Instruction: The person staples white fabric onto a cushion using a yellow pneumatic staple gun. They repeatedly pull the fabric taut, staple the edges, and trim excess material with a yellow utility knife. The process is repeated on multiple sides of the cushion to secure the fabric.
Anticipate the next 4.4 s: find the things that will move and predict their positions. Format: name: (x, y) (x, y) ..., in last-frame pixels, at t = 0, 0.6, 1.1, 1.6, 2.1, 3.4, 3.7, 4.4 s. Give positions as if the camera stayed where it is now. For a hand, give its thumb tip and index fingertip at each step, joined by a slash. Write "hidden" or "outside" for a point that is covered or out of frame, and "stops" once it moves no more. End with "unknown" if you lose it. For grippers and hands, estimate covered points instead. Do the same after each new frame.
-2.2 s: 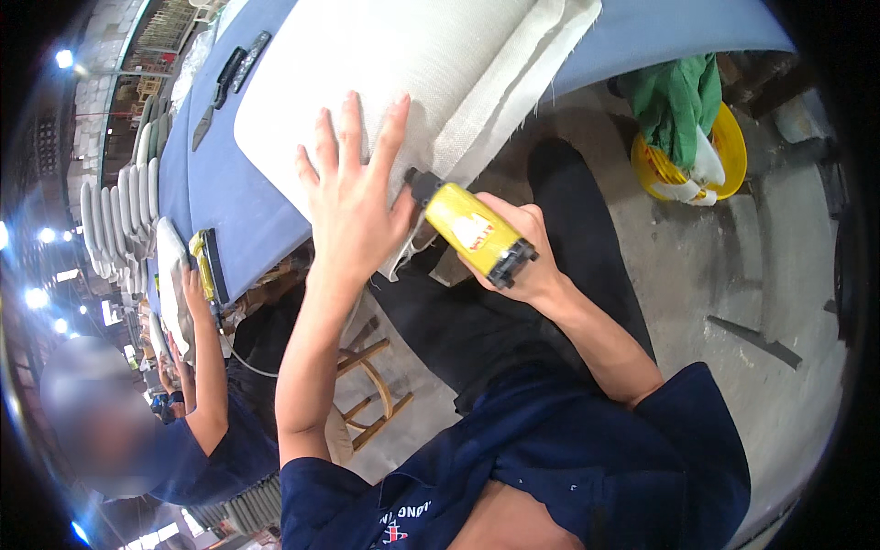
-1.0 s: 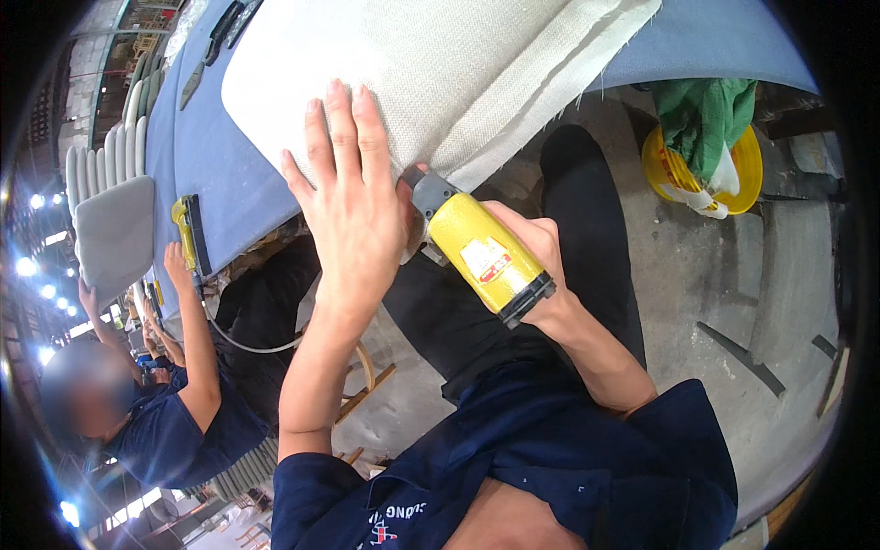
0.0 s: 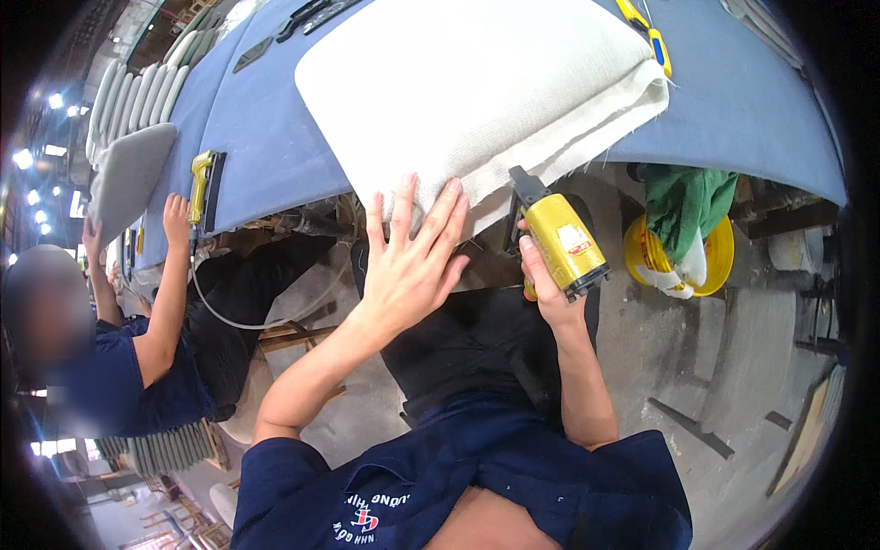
yellow pneumatic staple gun: (558, 236) (522, 229) (490, 256) (481, 253) (497, 260) (471, 260) (471, 257) (498, 267)
white fabric-covered cushion: (474, 96) (468, 101) (471, 107) (477, 108) (470, 104) (461, 127) stops
left hand: (453, 256)/(464, 198) (429, 153)/(433, 106) (431, 193)/(457, 123) (417, 194)/(447, 117) (389, 138)/(384, 91) (412, 203)/(446, 129) (424, 202)/(437, 129) (418, 187)/(398, 135)
right hand: (521, 245)/(523, 229) (494, 237)/(500, 225) (467, 265)/(472, 247) (463, 266)/(465, 240) (470, 272)/(484, 244) (454, 274)/(460, 253) (458, 264)/(462, 249) (471, 286)/(485, 254)

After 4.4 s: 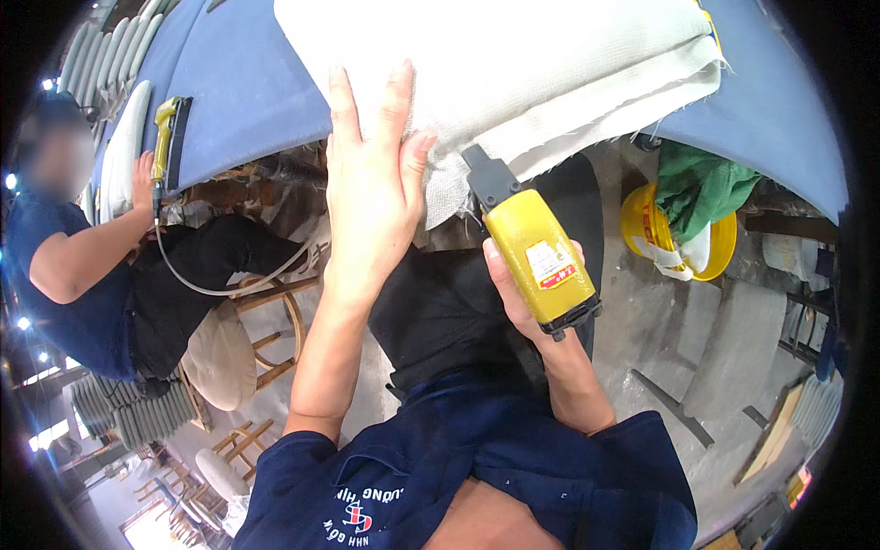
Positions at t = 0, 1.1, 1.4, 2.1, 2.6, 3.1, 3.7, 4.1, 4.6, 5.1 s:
yellow pneumatic staple gun: (532, 249) (492, 247) (546, 233) (766, 96) stops
white fabric-covered cushion: (495, 62) (496, 63) (482, 30) (459, 5) (431, 31) stops
left hand: (425, 134)/(404, 66) (422, 171)/(413, 85) (425, 171)/(370, 101) (342, 175)/(382, 168) (377, 271)/(400, 259) unknown
right hand: (481, 257)/(501, 222) (454, 245)/(464, 226) (510, 240)/(518, 222) (702, 39)/(719, 24) outside outside outside outside outside outside

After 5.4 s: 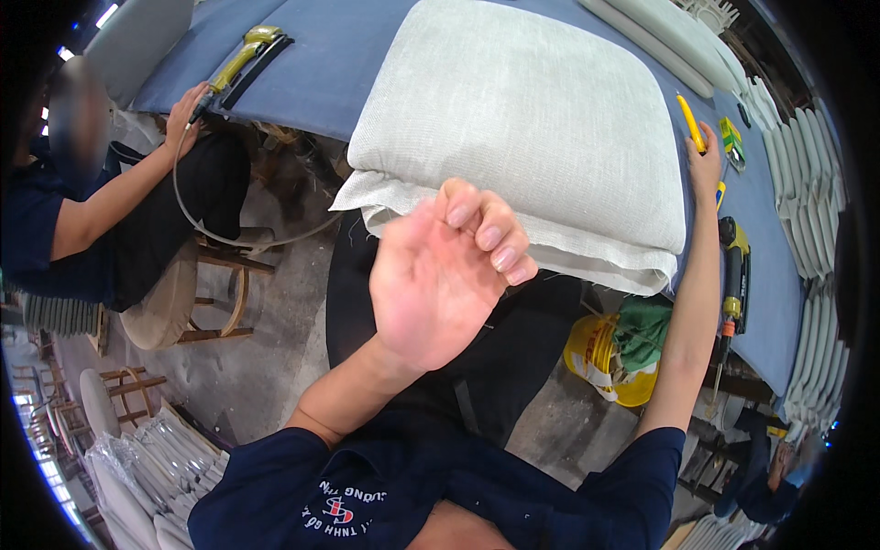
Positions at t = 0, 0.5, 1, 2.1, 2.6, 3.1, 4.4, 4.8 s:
yellow utility knife: (690, 122) (703, 124) (705, 130) (721, 134) (715, 116) (708, 113) (363, 166) (361, 165)
white fabric-covered cushion: (523, 135) (523, 135) (523, 135) (523, 135) (523, 135) (523, 135) (503, 111) (494, 110)
left hand: (430, 194)/(458, 226) (499, 236)/(490, 233) outside unknown
right hand: (688, 134)/(697, 125) (698, 133)/(701, 128) (707, 139)/(708, 137) (717, 140)/(711, 142) (713, 121)/(702, 126) (715, 126)/(701, 125) (487, 195)/(426, 171) (489, 191)/(428, 166)

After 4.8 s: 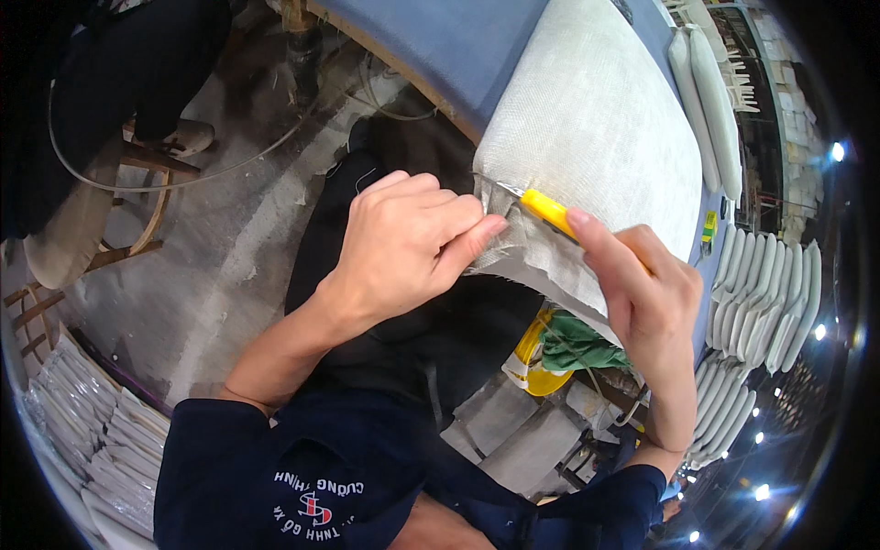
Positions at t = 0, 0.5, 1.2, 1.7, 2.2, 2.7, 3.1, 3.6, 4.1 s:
yellow utility knife: (553, 213) (583, 231) (529, 144) (514, 140) (512, 184) (553, 241) (581, 268) (539, 209) (526, 200)
white fabric-covered cushion: (594, 144) (592, 130) (583, 121) (583, 114) (582, 123) (582, 139) (582, 130) (590, 122) (581, 132)
left hand: (486, 221)/(454, 230) (450, 143)/(424, 184) (448, 136)/(427, 141) (442, 138)/(415, 151) (434, 170)/(414, 185) (442, 204)/(408, 221) (444, 140)/(453, 209) (459, 199)/(420, 220) (462, 180)/(433, 219)
right hand: (601, 268)/(575, 221) (609, 273)/(618, 229) (586, 208)/(553, 148) (573, 204)/(518, 138) (574, 238)/(521, 182) (590, 279)/(565, 233) (598, 309)/(595, 253) (565, 245)/(546, 185) (553, 239)/(544, 191)

